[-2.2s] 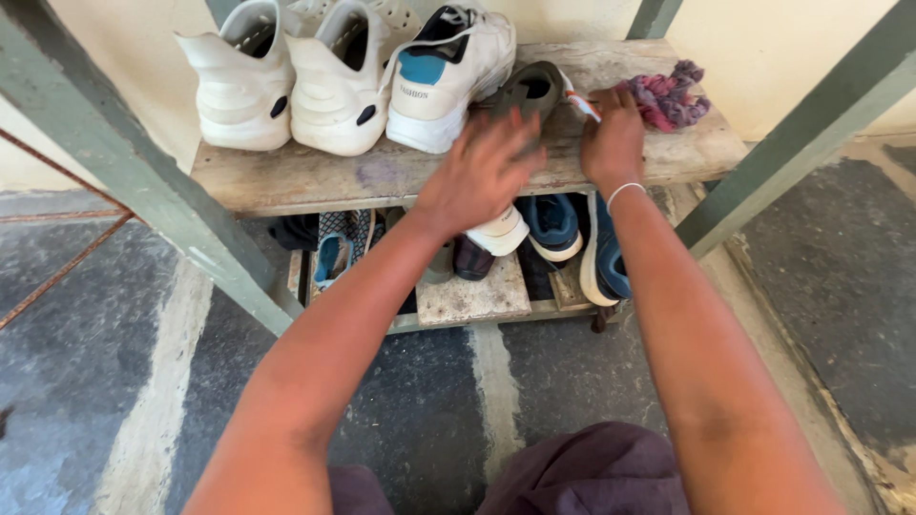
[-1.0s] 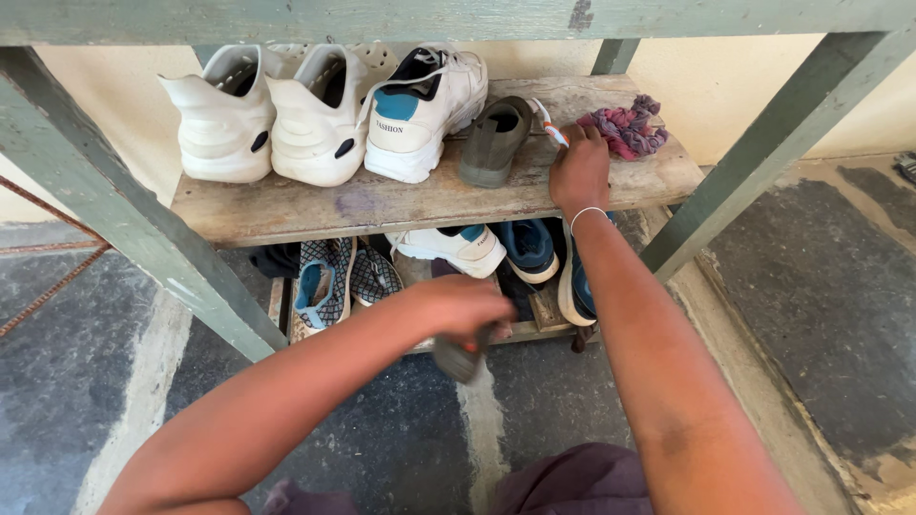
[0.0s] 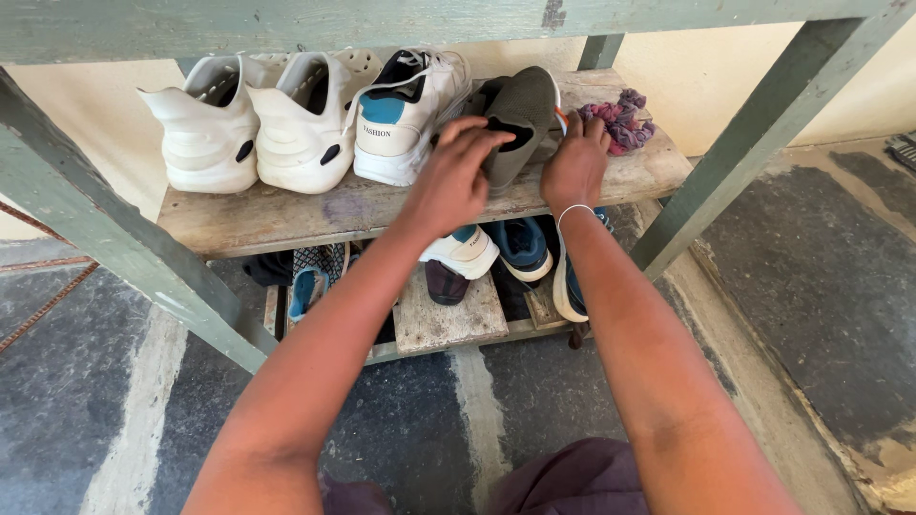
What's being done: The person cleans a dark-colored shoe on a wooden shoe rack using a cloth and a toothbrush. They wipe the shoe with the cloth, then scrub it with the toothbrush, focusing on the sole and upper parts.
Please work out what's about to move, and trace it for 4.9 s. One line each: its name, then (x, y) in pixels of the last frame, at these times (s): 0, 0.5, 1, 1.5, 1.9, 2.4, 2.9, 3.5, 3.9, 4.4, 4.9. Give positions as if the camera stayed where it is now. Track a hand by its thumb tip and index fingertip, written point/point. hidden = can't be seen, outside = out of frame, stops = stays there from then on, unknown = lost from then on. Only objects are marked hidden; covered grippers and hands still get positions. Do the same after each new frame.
white and orange toothbrush: (560, 114) (583, 92) (592, 91) (615, 95) (606, 99) (529, 125) (498, 132) (550, 112) (532, 117) (512, 125) (520, 133)
dark olive slip-on shoe: (521, 120) (529, 142) (522, 151) (519, 151) (516, 154) (444, 128) (451, 132) (472, 142) stops
dark olive slip-on shoe: (484, 100) (484, 100) (484, 100) (484, 100) (484, 100) (484, 100) (494, 121) (559, 119) (550, 113) stops
left hand: (476, 169)/(509, 134) (519, 188)/(510, 117) (524, 200)/(480, 155) (502, 175)/(482, 136) (516, 191)/(475, 139) (459, 156)/(411, 107) (467, 165)/(415, 120) (482, 175)/(425, 120) (478, 175)/(421, 111) (474, 166)/(433, 96) (473, 167)/(433, 104)
right hand: (567, 153)/(571, 114) (579, 137)/(598, 104) (579, 128)/(599, 117) (592, 121)/(607, 118) (577, 123)/(599, 123) (547, 154)/(553, 103) (515, 155)/(520, 92) (572, 157)/(576, 94) (534, 143)/(542, 118) (524, 145)/(519, 118) (528, 143)/(525, 141)

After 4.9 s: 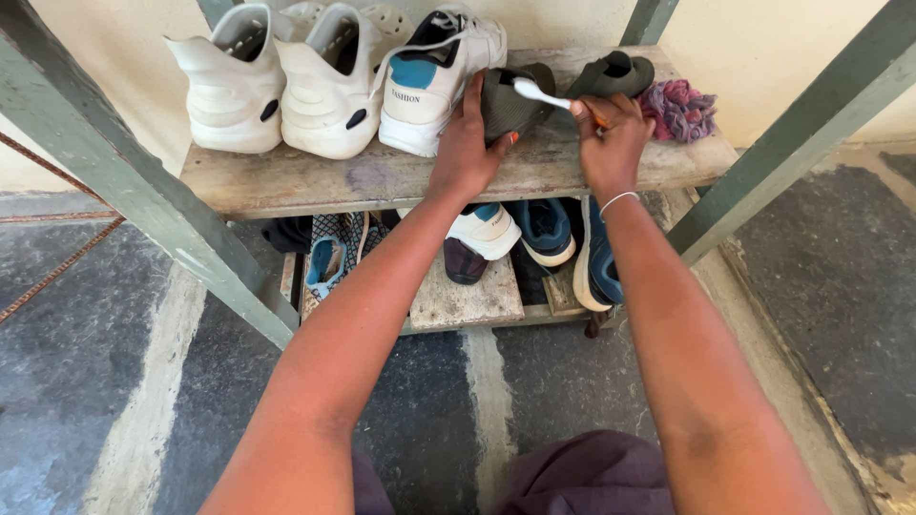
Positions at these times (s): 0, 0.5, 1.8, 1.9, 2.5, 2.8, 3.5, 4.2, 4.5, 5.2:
white and orange toothbrush: (564, 103) (540, 134) (550, 111) (542, 126) (558, 125) (554, 122) (569, 112) (584, 108) (578, 123) (573, 111)
right hand: (572, 115)/(569, 112) (547, 131)/(553, 123) (562, 113)/(567, 107) (551, 126)/(559, 120) (565, 129)/(565, 119) (561, 127)/(566, 118) (582, 115)/(583, 112) (597, 113)/(601, 113) (591, 122)/(598, 124) (584, 121)/(597, 121)

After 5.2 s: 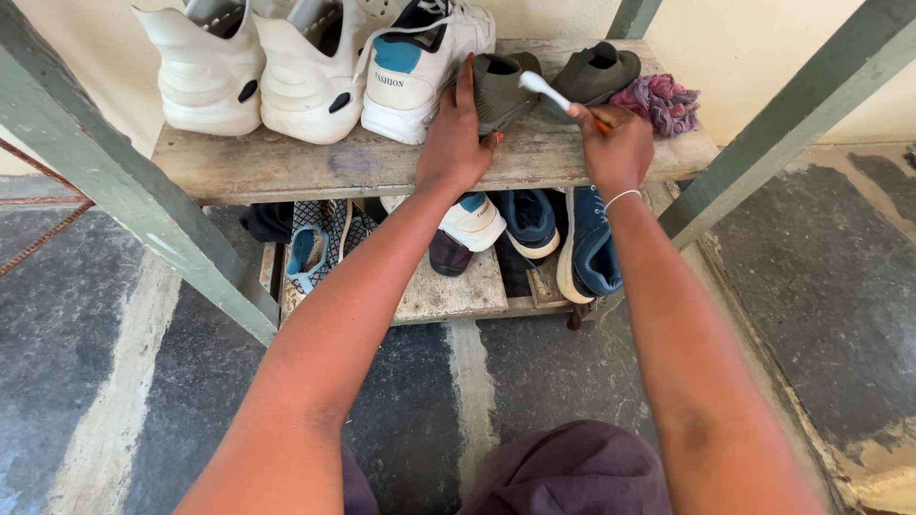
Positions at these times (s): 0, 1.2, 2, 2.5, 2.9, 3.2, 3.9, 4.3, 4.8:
white and orange toothbrush: (563, 102) (583, 74) (551, 94) (568, 74) (572, 73) (565, 84) (577, 69) stops
dark olive slip-on shoe: (504, 87) (496, 85) (496, 84) (504, 65) (510, 70) (511, 64) (522, 69) stops
left hand: (495, 137)/(462, 52) (500, 119)/(460, 57) (504, 119)/(457, 58) (504, 135)/(473, 92) (497, 139)/(480, 99) (495, 137)/(485, 102) (492, 141)/(491, 100) stops
right hand: (573, 111)/(586, 112) (599, 70)/(597, 109) (563, 104)/(578, 117) (576, 89)/(588, 107) (577, 90)/(591, 114) (573, 94)/(588, 113) (577, 84)/(593, 109) (588, 79)/(602, 106) (583, 85)/(599, 108)

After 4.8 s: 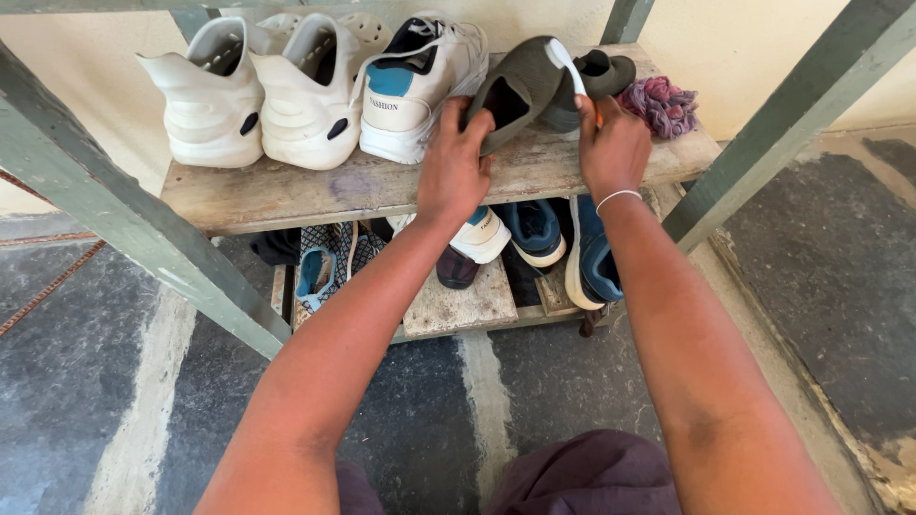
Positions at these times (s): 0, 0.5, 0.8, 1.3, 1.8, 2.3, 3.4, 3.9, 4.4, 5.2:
white and orange toothbrush: (575, 79) (555, 89) (550, 95) (566, 84) (556, 101) (548, 111) (544, 107) (566, 90) (549, 101) (543, 116)
dark olive slip-on shoe: (517, 90) (507, 88) (509, 95) (512, 98) (519, 101) (515, 109) (510, 109) stops
left hand: (484, 161)/(488, 124) (471, 155)/(489, 126) (488, 161)/(501, 130) (514, 157)/(503, 155) (512, 169)/(516, 159) (496, 170)/(523, 134) (471, 168)/(500, 154) (473, 165)/(502, 152) (474, 165)/(506, 149) (482, 161)/(487, 80)
right hand: (575, 97)/(593, 118) (562, 107)/(582, 122) (561, 110)/(575, 123) (573, 101)/(589, 126) (566, 115)/(583, 131) (555, 121)/(573, 133) (553, 116)/(569, 124) (571, 106)/(589, 120) (557, 113)/(579, 126) (552, 126)/(575, 131)

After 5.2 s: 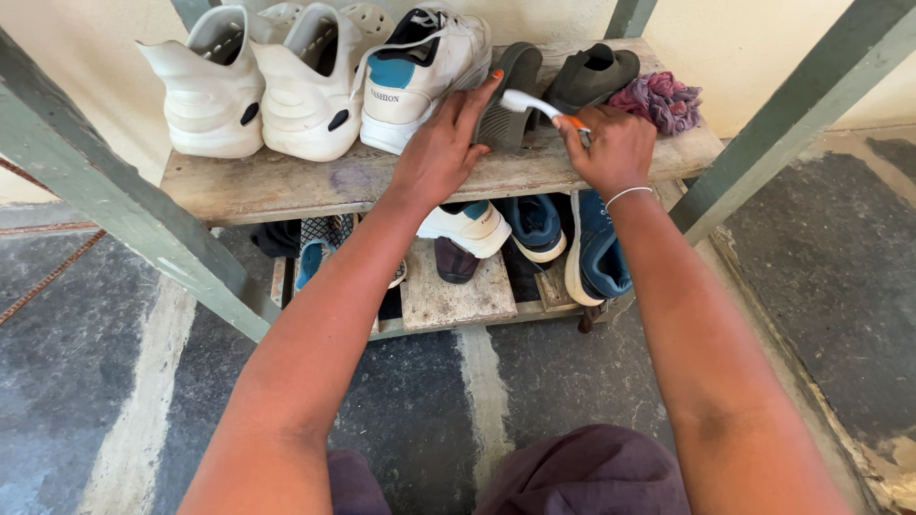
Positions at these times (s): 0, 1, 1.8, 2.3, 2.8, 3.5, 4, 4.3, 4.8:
white and orange toothbrush: (547, 109) (546, 110) (538, 123) (530, 140) (525, 146) (551, 112) stops
left hand: (484, 154)/(490, 72) (484, 152)/(497, 87) (484, 152)/(496, 81) (482, 154)/(492, 83) (473, 152)/(495, 83) (480, 152)/(495, 87) (479, 152)/(494, 88) (477, 151)/(494, 89) (472, 149)/(499, 113)
right hand: (555, 120)/(579, 125) (555, 122)/(572, 122) (544, 134)/(565, 127) (538, 151)/(555, 134) (541, 154)/(554, 134) (560, 126)/(572, 122) (559, 122)/(570, 120) stops

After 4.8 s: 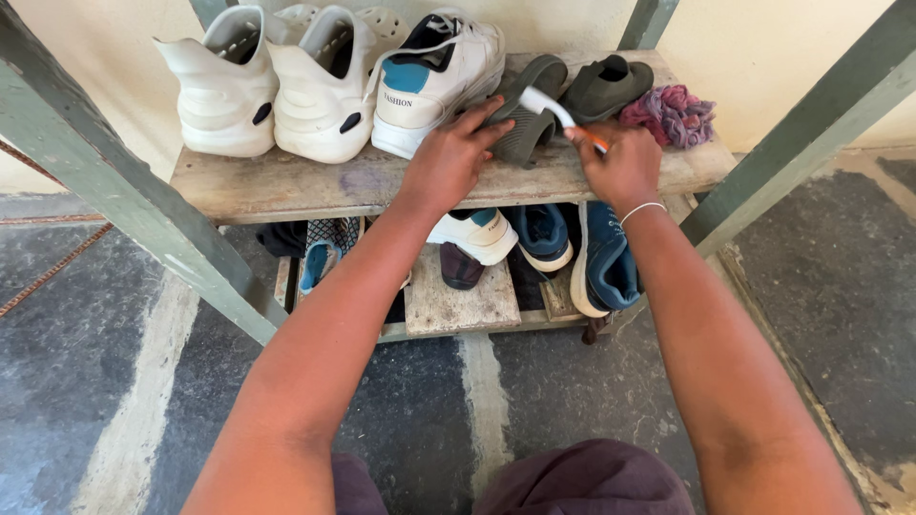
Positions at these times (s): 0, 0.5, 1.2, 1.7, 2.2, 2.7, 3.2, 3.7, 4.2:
white and orange toothbrush: (564, 119) (544, 125) (558, 105) (555, 118) (564, 106) (553, 117) (570, 81) (561, 90) (572, 86)
left hand: (482, 158)/(511, 123) (475, 151)/(509, 119) (466, 159)/(511, 135) (470, 157)/(514, 131) (468, 157)/(513, 133) (468, 153)/(514, 133) (466, 154)/(511, 129) (461, 155)/(510, 121) (475, 149)/(504, 114)
right hand: (566, 132)/(580, 132) (550, 137)/(566, 132) (561, 122)/(578, 120) (559, 128)/(573, 127) (568, 121)/(581, 120) (557, 127)/(574, 126) (591, 117)/(587, 79) (590, 131)/(574, 97) (594, 128)/(585, 94)

